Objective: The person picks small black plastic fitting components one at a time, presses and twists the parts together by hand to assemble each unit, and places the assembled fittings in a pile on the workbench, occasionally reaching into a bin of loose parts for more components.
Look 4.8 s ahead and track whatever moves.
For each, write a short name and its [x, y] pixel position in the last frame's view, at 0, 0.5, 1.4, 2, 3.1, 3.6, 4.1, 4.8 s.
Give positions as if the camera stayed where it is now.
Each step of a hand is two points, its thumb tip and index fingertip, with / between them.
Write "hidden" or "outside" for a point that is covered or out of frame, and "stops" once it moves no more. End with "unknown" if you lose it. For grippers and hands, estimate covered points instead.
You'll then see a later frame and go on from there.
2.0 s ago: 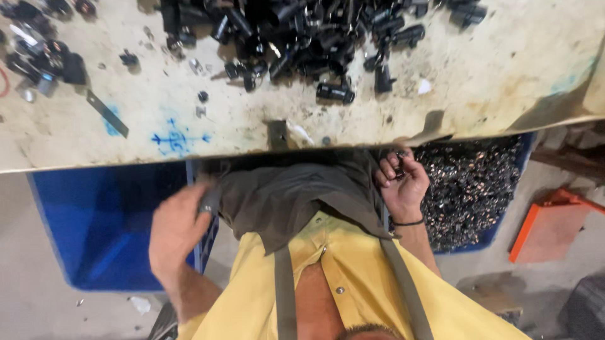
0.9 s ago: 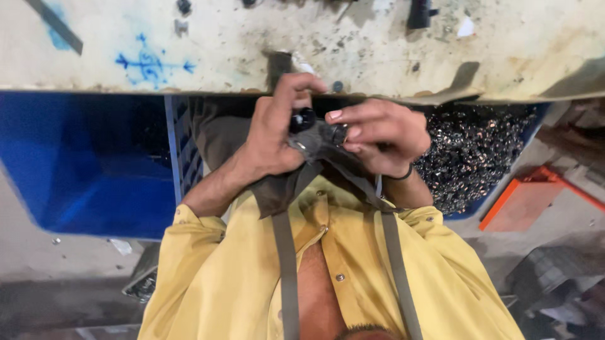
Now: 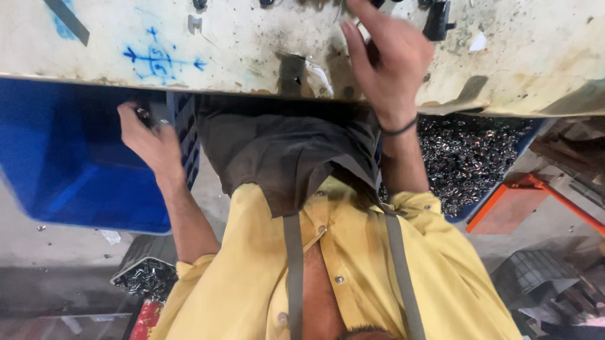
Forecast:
black cylindrical lock housing: hidden hidden hidden hidden hidden hidden [190, 15] [332, 150]
small black switch insert: hidden hidden [385, 97] [371, 117] hidden hidden hidden hidden
small black switch insert: hidden hidden hidden hidden hidden [378, 105] [389, 96] hidden
left hand: [171, 114]/[153, 102] [292, 81]/[291, 37] unknown
right hand: [347, 32]/[351, 24] [351, 25]/[358, 4] [403, 102]/[386, 71] [390, 117]/[382, 96] [368, 102]/[372, 80] [396, 109]/[377, 90] [405, 106]/[395, 86] [340, 156]/[342, 141]

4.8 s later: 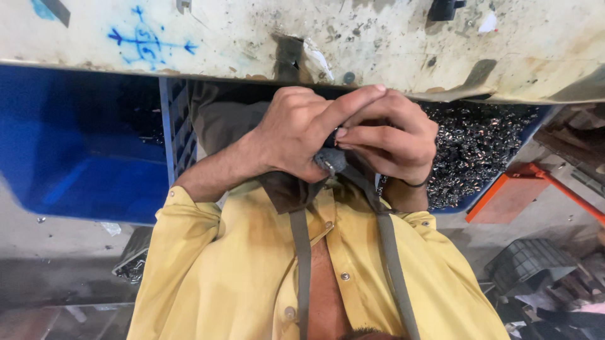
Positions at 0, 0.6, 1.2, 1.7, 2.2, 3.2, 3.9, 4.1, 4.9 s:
small black switch insert: hidden hidden hidden hidden hidden [404, 109] [389, 97] [392, 114] hidden
left hand: [326, 157]/[367, 84] [123, 103]/[103, 101] unknown
right hand: [341, 146]/[342, 129] [450, 129]/[487, 141] [446, 135]/[465, 139] [499, 177]/[498, 171] [549, 193]/[553, 172] [425, 108]/[413, 94] [407, 96]/[396, 81] [412, 119]/[413, 97] [332, 148]/[334, 136]

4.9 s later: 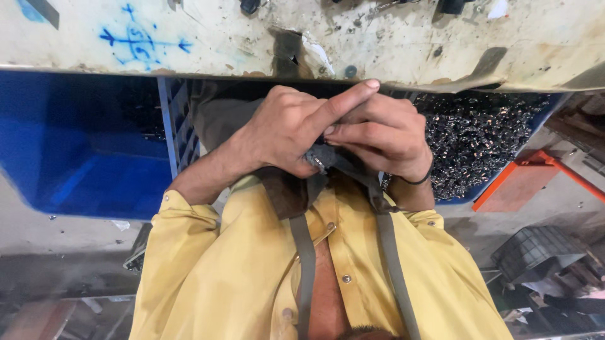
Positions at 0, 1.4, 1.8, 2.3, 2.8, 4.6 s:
black cylindrical lock housing: hidden hidden [326, 113] [347, 103] [360, 121] hidden
small black switch insert: hidden [385, 79] [362, 83] [372, 80] [378, 106] hidden
left hand: [323, 157]/[365, 81] outside [328, 112]/[329, 92] [347, 116]/[345, 84] [367, 136]/[360, 80] [177, 15]/outside
right hand: [333, 145]/[335, 133] [404, 77]/[384, 61] [388, 68]/[369, 69] [387, 88]/[391, 68] [379, 110]/[390, 107] [407, 88]/[406, 79]

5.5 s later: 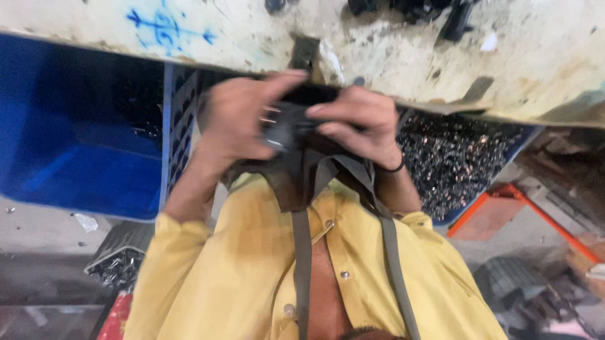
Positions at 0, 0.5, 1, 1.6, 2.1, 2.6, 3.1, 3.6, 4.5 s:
black cylindrical lock housing: hidden hidden outside [336, 128] [172, 98] hidden hidden hidden hidden
black cylindrical lock housing: hidden hidden hidden hidden hidden hidden outside [330, 118] [304, 124]
small black switch insert: hidden [398, 72] [391, 84] hidden hidden hidden hidden hidden hidden
small black switch insert: hidden hidden hidden hidden hidden [397, 60] [382, 82] [344, 121] hidden
left hand: [279, 127]/[286, 80] [154, 5]/outside outside [339, 138]/[374, 69] [198, 89]/[174, 60] unknown
right hand: [327, 119]/[328, 104] [410, 79]/[396, 43] [410, 87]/[400, 71] [349, 136]/[352, 125] [406, 59]/[412, 35] [418, 67]/[410, 27] [401, 86]/[388, 63] [355, 125]/[359, 124] [328, 131]/[328, 118]

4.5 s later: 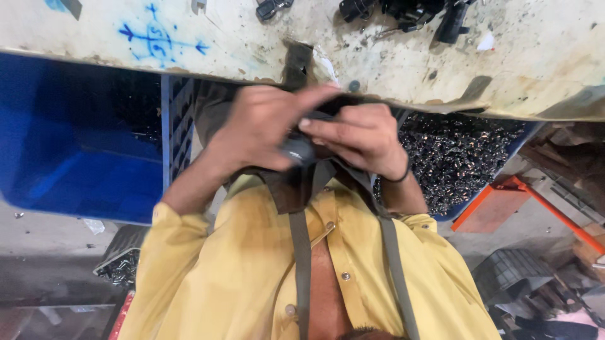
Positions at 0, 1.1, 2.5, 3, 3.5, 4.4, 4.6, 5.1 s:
black cylindrical lock housing: hidden hidden hidden hidden [325, 121] hidden hidden [317, 151]
small black switch insert: hidden hidden [392, 75] [380, 91] [368, 135] hidden hidden hidden
left hand: [294, 142]/[319, 85] outside unknown
right hand: [325, 136]/[324, 123] [400, 93]/[386, 77] [413, 79]/[385, 53] [403, 99]/[396, 80] [374, 146]/[393, 132] [325, 156]/[327, 143] [328, 159]/[329, 148] [319, 159]/[327, 149]

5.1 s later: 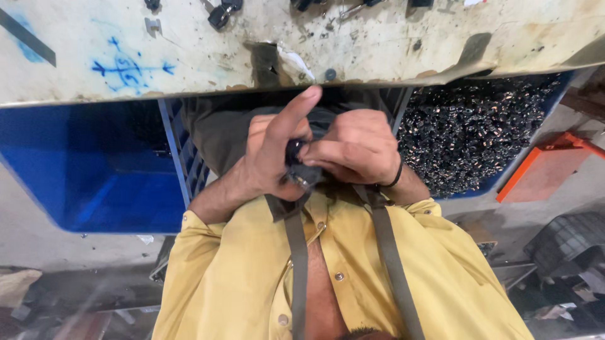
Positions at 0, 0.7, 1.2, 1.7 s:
black cylindrical lock housing: [296, 151] [159, 136] hidden hidden
left hand: [319, 163]/[314, 90] [182, 147]/[162, 116] [319, 48]/[346, 13] [142, 79]/[137, 79]
right hand: [301, 158]/[304, 147] [349, 60]/[357, 48] [371, 16]/[378, 18] [451, 85]/[450, 85]

